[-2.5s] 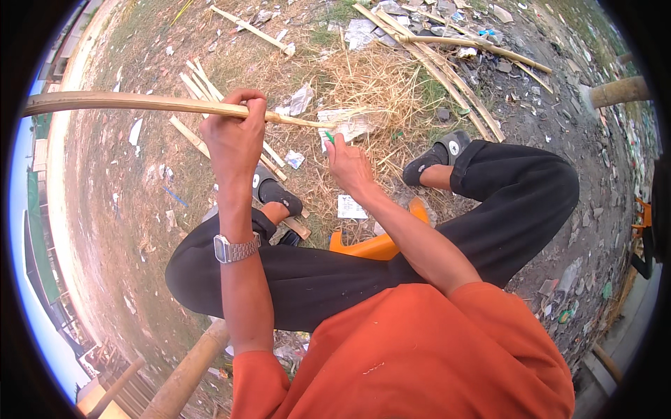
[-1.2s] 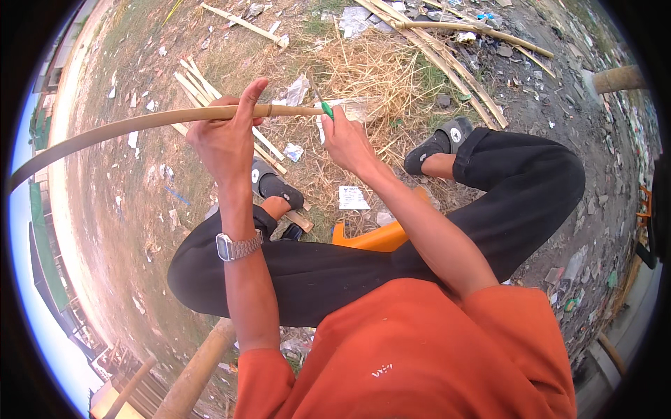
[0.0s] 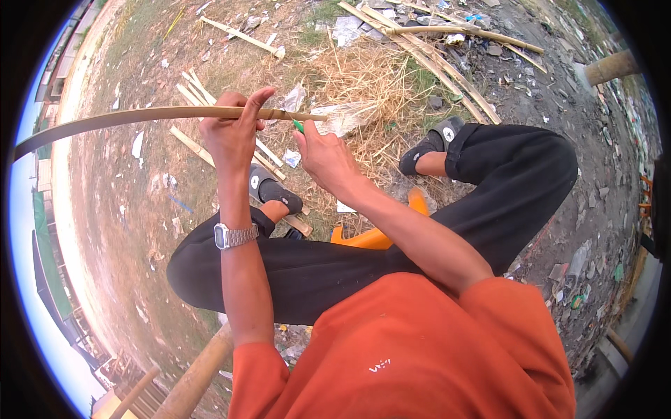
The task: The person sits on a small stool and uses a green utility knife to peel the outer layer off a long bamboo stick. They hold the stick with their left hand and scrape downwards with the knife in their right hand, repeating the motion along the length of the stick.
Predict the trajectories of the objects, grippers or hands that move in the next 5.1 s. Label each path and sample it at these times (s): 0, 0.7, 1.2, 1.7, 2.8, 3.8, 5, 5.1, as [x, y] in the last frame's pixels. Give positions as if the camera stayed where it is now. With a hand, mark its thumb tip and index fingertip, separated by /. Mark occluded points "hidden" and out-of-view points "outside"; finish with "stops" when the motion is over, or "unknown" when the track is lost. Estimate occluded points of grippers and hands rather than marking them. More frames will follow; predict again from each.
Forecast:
long bamboo stick: [176, 112] [181, 108] [181, 109] [183, 107] [174, 109] [202, 143] [199, 143] [207, 169]
green utility knife: [297, 124] [318, 123] [349, 148] [331, 128] [349, 121] [339, 135] stops
left hand: [268, 89]/[263, 106] [268, 87]/[264, 102] [268, 85]/[266, 96] [260, 84]/[258, 98] [240, 87]/[237, 105] [274, 120]/[269, 117] [268, 129]/[262, 125] [276, 144]/[272, 137]
right hand: [303, 136]/[316, 139] [318, 133]/[329, 135] [347, 148]/[355, 152] [330, 132]/[339, 136] [346, 126]/[358, 129] [340, 141]/[348, 145] stops

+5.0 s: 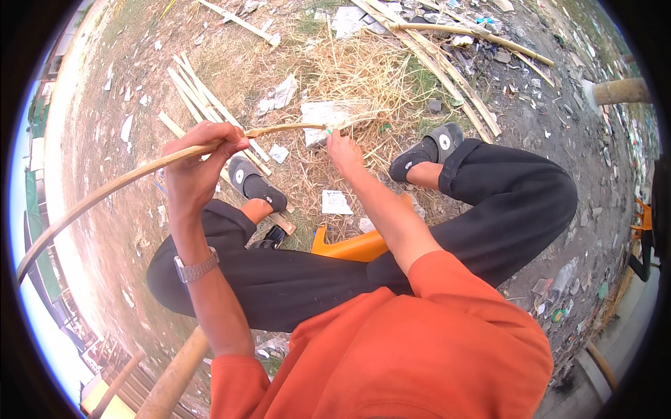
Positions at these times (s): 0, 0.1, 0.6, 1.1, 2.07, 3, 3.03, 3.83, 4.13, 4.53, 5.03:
long bamboo stick: [170, 159] [179, 187] [146, 161] [139, 160] [133, 146] [139, 141] [138, 142] [142, 140] [142, 140] [138, 144] [153, 98]
green utility knife: [328, 130] [330, 133] [332, 123] [293, 148] [297, 131] [280, 143] [285, 144] [279, 142] [283, 141] [295, 140] [324, 140]
left hand: [243, 142]/[237, 137] [252, 158]/[247, 152] [206, 133]/[202, 130] [238, 143]/[239, 134] [242, 124]/[228, 137] [251, 118]/[242, 134] [248, 118]/[240, 133] [240, 114]/[235, 125] [243, 115]/[236, 127] [238, 115]/[231, 132] [274, 114]/[247, 141]
right hand: [328, 136]/[336, 139] [330, 140]/[338, 142] [329, 128]/[334, 133] [292, 159]/[303, 160] [297, 145]/[304, 150] [280, 158]/[288, 159] [284, 158]/[292, 159] [286, 155]/[296, 158] [287, 151]/[298, 154] [292, 149]/[302, 151] [321, 148]/[329, 152]

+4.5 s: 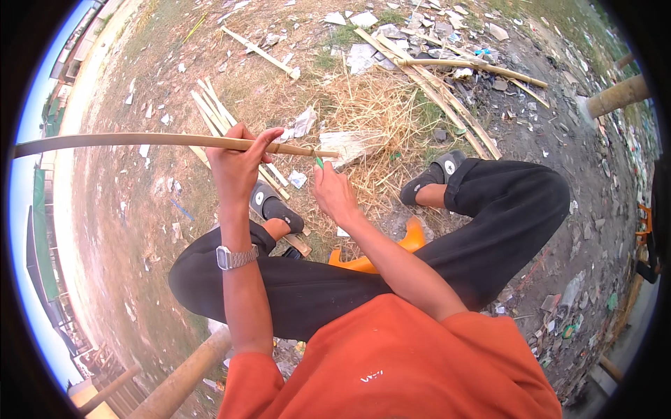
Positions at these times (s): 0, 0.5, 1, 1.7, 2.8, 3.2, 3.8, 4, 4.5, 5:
long bamboo stick: [183, 139] [202, 102] [342, 36] [474, 137] [251, 97] [193, 136] [212, 135] [217, 137] [204, 143] [200, 143]
green utility knife: [318, 159] [342, 162] [355, 166] [350, 164] [355, 142] [333, 150] [318, 152] [332, 154] [320, 155] [314, 151]
left hand: [277, 127]/[268, 142] [308, 128]/[283, 150] [347, 127]/[328, 149] [397, 142]/[381, 132] [302, 123]/[293, 134] [280, 134]/[277, 135] [274, 127]/[269, 129] [275, 126]/[271, 128] [279, 136]/[276, 134] [275, 137]/[272, 134]
right hand: [315, 166]/[324, 170] [340, 169]/[346, 173] [351, 166]/[352, 173] [354, 169]/[360, 161] [353, 150]/[358, 151] [334, 157]/[341, 163] [325, 164]/[333, 166] [333, 162]/[339, 166] [325, 165]/[329, 168] [319, 166]/[326, 167]

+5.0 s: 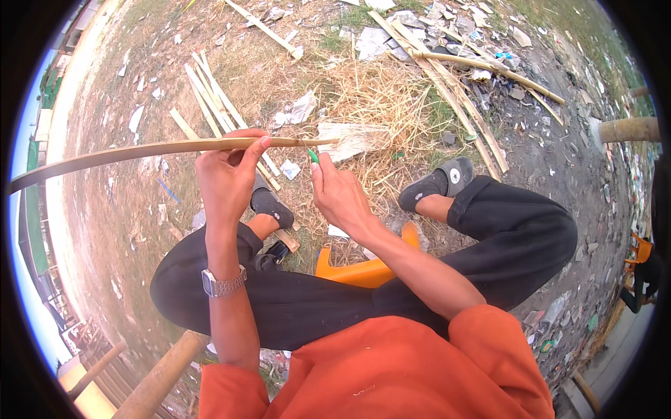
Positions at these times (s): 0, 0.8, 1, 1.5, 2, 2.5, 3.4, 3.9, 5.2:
long bamboo stick: [178, 147] [199, 97] [214, 89] [210, 86] [178, 102] [186, 98] [165, 117] [169, 126] [178, 98]
green utility knife: [311, 154] [337, 154] [327, 142] [335, 142] [354, 157] [345, 148] [344, 149] [321, 153] [328, 150]
left hand: [267, 142]/[263, 137] [279, 126]/[276, 122] [278, 125]/[275, 120] [271, 121]/[269, 116] [266, 121]/[262, 118] [270, 118]/[267, 115] [248, 122]/[247, 120] [263, 133]/[261, 130] [271, 120]/[269, 117]
right hand: [316, 172]/[323, 173] [336, 158]/[341, 154] [327, 152]/[331, 144] [334, 149]/[340, 146] [353, 168]/[357, 168] [342, 154]/[349, 156] [346, 150]/[353, 156] [319, 159]/[326, 163] [327, 161]/[335, 166]

